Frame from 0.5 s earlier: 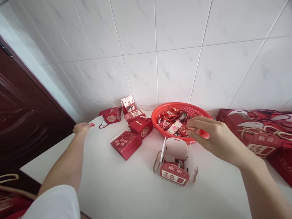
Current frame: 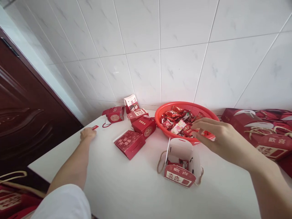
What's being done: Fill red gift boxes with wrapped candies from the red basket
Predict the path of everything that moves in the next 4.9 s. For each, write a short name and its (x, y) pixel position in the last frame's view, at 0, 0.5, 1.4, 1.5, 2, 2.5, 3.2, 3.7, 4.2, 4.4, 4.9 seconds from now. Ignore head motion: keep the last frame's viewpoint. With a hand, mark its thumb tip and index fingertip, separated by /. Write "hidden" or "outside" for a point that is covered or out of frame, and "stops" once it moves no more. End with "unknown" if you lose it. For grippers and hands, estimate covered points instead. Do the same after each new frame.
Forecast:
red gift box with rope handles: (181, 165) (181, 165) (181, 164) (181, 166) (184, 172) (177, 168) (176, 169) (186, 165) (188, 166) (193, 168) (204, 167)
right hand: (195, 131)/(190, 132) (192, 136)/(188, 137) unknown

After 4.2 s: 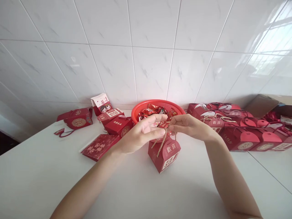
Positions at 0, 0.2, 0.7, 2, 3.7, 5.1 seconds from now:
red gift box with rope handles: (164, 153) (168, 153) (179, 151) (196, 132) (208, 127) (207, 113)
left hand: (166, 129)/(170, 116) (170, 134)/(172, 113) (166, 135)/(169, 115) (153, 121)/(152, 121) unknown
right hand: (168, 127)/(171, 131) (165, 133)/(167, 129) (184, 125)/(182, 125) (193, 121)/(197, 122) (207, 129)/(205, 124) (189, 117)/(185, 110)

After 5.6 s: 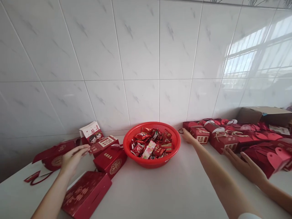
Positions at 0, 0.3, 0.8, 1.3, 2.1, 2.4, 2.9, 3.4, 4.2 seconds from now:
red gift box with rope handles: (104, 145) (104, 145) (104, 147) (132, 142) (159, 191) (159, 192) (160, 201) (167, 208) (168, 195)
left hand: (88, 149)/(87, 147) (87, 149)/(86, 147) (98, 150)/(93, 150) (111, 150)/(112, 147) unknown

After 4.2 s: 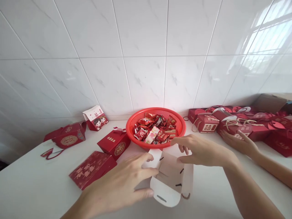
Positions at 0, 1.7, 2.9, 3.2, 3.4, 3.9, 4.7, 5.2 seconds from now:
pink and white wrapped candy: (152, 135) (160, 115) (153, 130) stops
left hand: (152, 191)/(159, 178) (164, 116)/(162, 120) (159, 114)/(161, 111) (164, 118)/(163, 112) (164, 119)/(162, 109) (166, 117)/(165, 112) (166, 115)/(165, 111) (168, 136)/(168, 131)
right hand: (179, 157)/(173, 150) (162, 122)/(164, 119) (167, 117)/(171, 117) (168, 125)/(166, 120) (167, 119)/(168, 114) (167, 116)/(170, 117) (168, 114)/(169, 114) (174, 110)/(175, 112)

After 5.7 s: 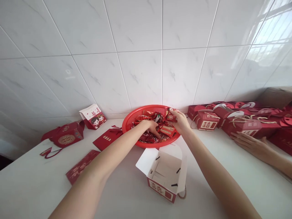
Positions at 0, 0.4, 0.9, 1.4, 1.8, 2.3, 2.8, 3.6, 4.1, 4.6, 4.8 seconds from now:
left hand: (160, 135)/(160, 128) (163, 139)/(164, 134) (165, 136)/(166, 135) (166, 138)/(165, 135) (158, 129)/(159, 127) (157, 115)/(156, 115) (159, 110)/(155, 115) (157, 119)/(159, 116) (156, 135)/(158, 130) (157, 115)/(158, 115) (157, 113)/(159, 114)

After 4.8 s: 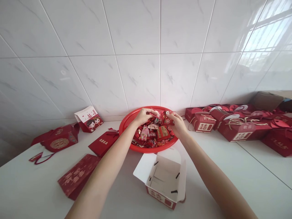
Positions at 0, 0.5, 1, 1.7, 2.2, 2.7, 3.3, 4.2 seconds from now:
left hand: (155, 117)/(157, 117) (154, 132)/(159, 127) (149, 120)/(151, 118) (150, 126)/(157, 125) (152, 135)/(156, 131) (155, 126)/(156, 125) (148, 121)/(155, 120) (158, 115)/(155, 118)

